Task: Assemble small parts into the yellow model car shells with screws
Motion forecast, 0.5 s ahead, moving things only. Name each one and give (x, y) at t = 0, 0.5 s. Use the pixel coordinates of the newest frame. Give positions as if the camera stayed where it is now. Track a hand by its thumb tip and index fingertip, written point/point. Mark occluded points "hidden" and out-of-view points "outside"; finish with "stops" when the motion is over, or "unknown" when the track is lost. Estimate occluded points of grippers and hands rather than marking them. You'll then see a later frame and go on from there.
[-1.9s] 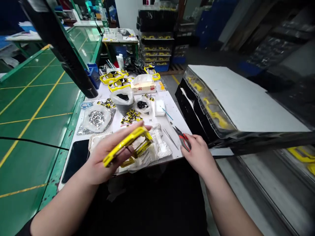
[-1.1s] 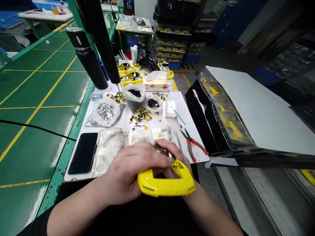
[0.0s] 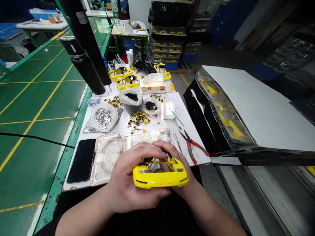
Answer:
left hand: (178, 201)/(170, 159) (177, 211)/(169, 157)

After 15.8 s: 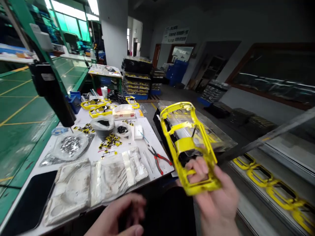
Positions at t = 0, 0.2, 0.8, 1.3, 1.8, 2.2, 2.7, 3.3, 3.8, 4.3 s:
yellow model car shell: (188, 147) (130, 194) (81, 192) (78, 201) (110, 203) (125, 198) (116, 204) (121, 205) (124, 212) (126, 212)
small yellow and black headlight piece: hidden hidden hidden hidden (134, 143) (145, 153) (131, 178) (131, 191) (137, 185) (138, 187)
right hand: (209, 164)/(203, 160) (161, 204)/(150, 204) (115, 152)/(115, 155) (113, 148)/(114, 149) (133, 149)/(133, 147) (145, 160)/(148, 155) (133, 183)/(131, 180) (134, 195)/(132, 193) (137, 178)/(138, 181) (140, 181)/(141, 182)

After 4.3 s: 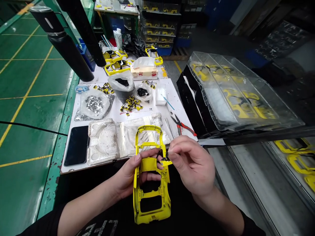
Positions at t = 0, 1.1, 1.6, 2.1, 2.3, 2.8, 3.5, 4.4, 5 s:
yellow model car shell: (151, 174) (156, 180) (159, 183) (160, 185) (159, 183) (160, 182) (162, 181) (149, 176) (151, 175)
small yellow and black headlight piece: (166, 159) (176, 149) (156, 146) (160, 143) (163, 145) (163, 144) (163, 143) (150, 141) (152, 139)
left hand: (141, 154)/(157, 154) (149, 150)/(164, 140) (156, 154)/(163, 144) (160, 143)/(166, 144) (159, 142)/(164, 146) (159, 143)/(161, 144) (159, 144)/(153, 137) (145, 141)/(143, 136) (147, 139)/(145, 135)
right hand: (168, 153)/(170, 155) (182, 146)/(184, 147) (165, 148)/(164, 151) (166, 154)/(159, 151) (175, 149)/(175, 136) (172, 147)/(172, 139) (174, 145)/(174, 138) (158, 140)/(161, 134) (161, 140)/(164, 134)

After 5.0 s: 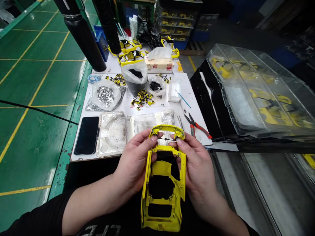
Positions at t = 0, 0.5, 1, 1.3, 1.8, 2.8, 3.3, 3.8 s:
yellow model car shell: (163, 177) (161, 177) (158, 177) (152, 176) (147, 172) (144, 158) (144, 156) (143, 162)
small yellow and black headlight piece: (166, 138) (164, 136) (160, 136) (154, 135) (149, 140) (144, 137) stops
black electric screwdriver: (108, 24) (108, 24) (108, 24) (108, 24) (108, 24) outside outside hidden
left hand: (162, 137)/(159, 132) (157, 135)/(158, 131) (155, 137)/(154, 130) (147, 138)/(148, 132) (138, 142)/(146, 134) (135, 138)/(142, 130) stops
right hand: (178, 139)/(179, 133) (175, 138)/(177, 131) (171, 138)/(174, 130) (177, 122)/(176, 114) (132, 77)/(136, 76) (121, 84)/(126, 85) (112, 71)/(116, 70) (85, 81)/(94, 74)

